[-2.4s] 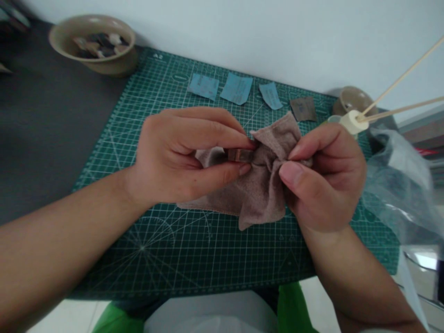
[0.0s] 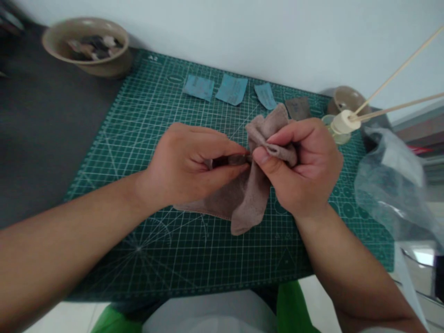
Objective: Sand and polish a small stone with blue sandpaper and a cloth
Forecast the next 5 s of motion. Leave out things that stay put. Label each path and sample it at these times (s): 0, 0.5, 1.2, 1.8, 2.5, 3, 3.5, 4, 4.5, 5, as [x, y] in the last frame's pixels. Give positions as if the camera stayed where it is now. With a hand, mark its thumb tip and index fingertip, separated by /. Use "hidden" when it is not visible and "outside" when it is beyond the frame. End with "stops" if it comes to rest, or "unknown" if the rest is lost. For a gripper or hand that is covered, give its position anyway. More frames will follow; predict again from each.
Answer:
pinkish-brown cloth: [248, 183] [251, 181] [252, 181] [253, 190] [251, 192] [251, 179] [250, 178] [250, 178] [245, 179] [246, 176]
small dark brown stone: [237, 160] [238, 159] [236, 163] [242, 162] [243, 162] [244, 151] [247, 153] [246, 157] [239, 154] [241, 156]
left hand: [246, 162]/[244, 168] [240, 159]/[252, 160] [246, 164]/[250, 158] [260, 184]/[235, 176] [257, 182]/[225, 179] [242, 154]/[252, 155] [248, 162]/[257, 159] [241, 161]/[250, 158] [240, 162]/[241, 154] [238, 159]/[241, 163]
right hand: [256, 152]/[268, 149] [263, 153]/[272, 147] [264, 144]/[271, 138] [254, 159]/[265, 149] [249, 159]/[254, 150] [262, 148]/[270, 141] [258, 151]/[264, 140] [260, 147]/[266, 138] [247, 159]/[256, 145] [257, 155]/[262, 142]

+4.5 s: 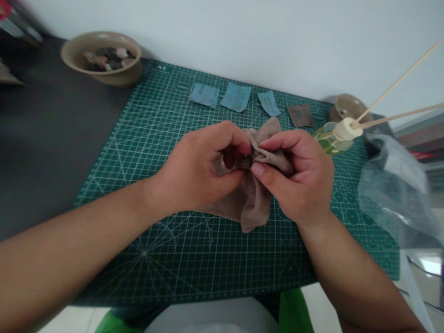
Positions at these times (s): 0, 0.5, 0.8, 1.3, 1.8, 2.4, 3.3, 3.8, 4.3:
pinkish-brown cloth: [250, 185] [251, 183] [247, 187] [248, 189] [253, 185] [254, 196] [240, 187] [241, 198] [241, 198]
small dark brown stone: [243, 161] [246, 162] [247, 163] [248, 164] [249, 165] [251, 171] [242, 140] [253, 162] [256, 157]
left hand: [245, 168]/[246, 161] [243, 166]/[246, 169] [240, 165]/[236, 172] [240, 170]/[236, 178] [243, 168]/[246, 172] [250, 178]/[247, 178] [255, 159]/[237, 146] [249, 172]/[257, 165] [254, 155]/[251, 159]
right hand: [252, 166]/[260, 153] [262, 162]/[266, 150] [251, 171]/[251, 157] [242, 170]/[250, 165] [260, 159]/[267, 152] [254, 172]/[270, 167] [259, 157]/[260, 147] [242, 175]/[246, 158] [246, 170]/[252, 153]

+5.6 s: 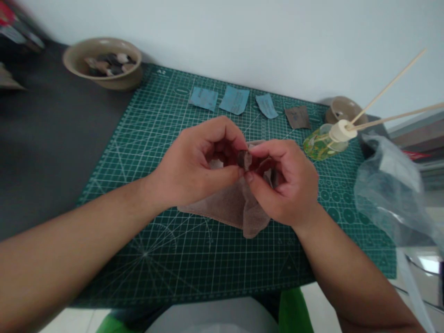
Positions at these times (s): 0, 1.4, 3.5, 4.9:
left hand: [237, 170]/[242, 155] [247, 176]/[252, 164] [246, 171]/[245, 179] [133, 73]/[125, 64]
right hand: [251, 174]/[248, 159] [255, 174]/[252, 155] [388, 124]/[387, 127] [225, 164]/[227, 172]

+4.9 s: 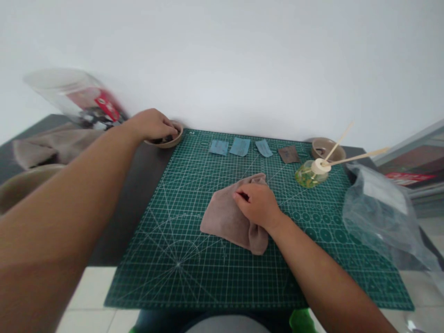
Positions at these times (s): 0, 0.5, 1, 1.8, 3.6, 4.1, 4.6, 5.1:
pinkish-brown cloth: [233, 215] [233, 215] [240, 216] [246, 222] stops
small tan stone: hidden hidden [239, 162] hidden hidden hidden hidden [253, 184]
glass reed diffuser bottle: [312, 173] [312, 173] [312, 173] [313, 172] [119, 161] stops
brown-grey sandpaper piece: [289, 154] [289, 154] [289, 154] [289, 154] [289, 154] [286, 153] [282, 164] [269, 185]
left hand: [175, 136]/[170, 131] [173, 138]/[170, 134] [239, 166]/[235, 161] [249, 189]/[251, 188] unknown
right hand: [235, 194]/[237, 200] [234, 194]/[236, 199] [247, 183]/[243, 184] [300, 177]/[322, 162] [117, 178]/[127, 148] [276, 151]/[281, 146] [255, 166]/[262, 154] [260, 181]/[260, 173]

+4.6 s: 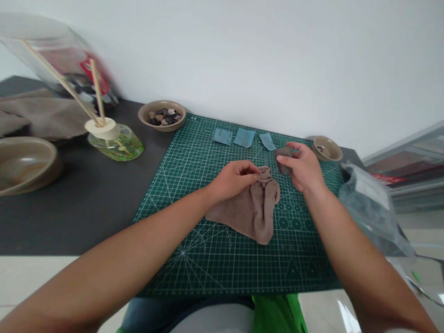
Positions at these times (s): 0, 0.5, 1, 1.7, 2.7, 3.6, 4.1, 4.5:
small tan stone: hidden [261, 175] [262, 180] [266, 181] [261, 187] [262, 192] stops
brown-grey sandpaper piece: [286, 157] [273, 177] [272, 181] [274, 186] [270, 189] [269, 189] [274, 192] [275, 192]
left hand: [260, 178]/[261, 178] [261, 183]/[257, 173] [266, 189]/[264, 180] [269, 191]/[273, 177] [265, 193]/[265, 194] [262, 194]/[260, 198] [266, 200]/[265, 200] [266, 200]/[266, 200]
right hand: [264, 157]/[268, 146] [270, 171]/[269, 164] [267, 177]/[264, 172] [269, 177]/[264, 172] [264, 188]/[260, 179] [262, 193]/[259, 182] [268, 194]/[264, 183] [270, 194]/[263, 184]

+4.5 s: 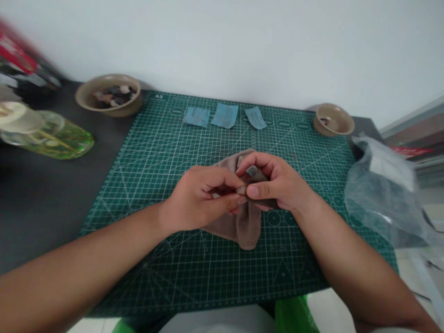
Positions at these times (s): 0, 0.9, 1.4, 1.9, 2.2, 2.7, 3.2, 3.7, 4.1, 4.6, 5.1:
brown-grey sandpaper piece: [260, 184] [253, 181] [268, 176] [260, 184] [259, 186] [255, 187] [255, 185] [250, 185] [258, 185] stops
left hand: [244, 197]/[243, 198] [238, 194]/[239, 198] [243, 198]/[239, 191] [244, 200]/[248, 197] [246, 199]/[249, 198] [243, 197]/[242, 203] [243, 197]/[243, 195] [232, 195]/[229, 201] [244, 197]/[240, 196] [245, 205]/[244, 201] [243, 199]/[245, 201]
right hand: [244, 191]/[238, 176] [235, 201]/[234, 177] [261, 177]/[251, 163] [252, 191]/[243, 169] [249, 200]/[240, 172] [237, 205]/[235, 177] [240, 198]/[237, 173] [230, 200]/[230, 178] [242, 198]/[239, 171] [249, 206]/[240, 175] [241, 204]/[239, 175]

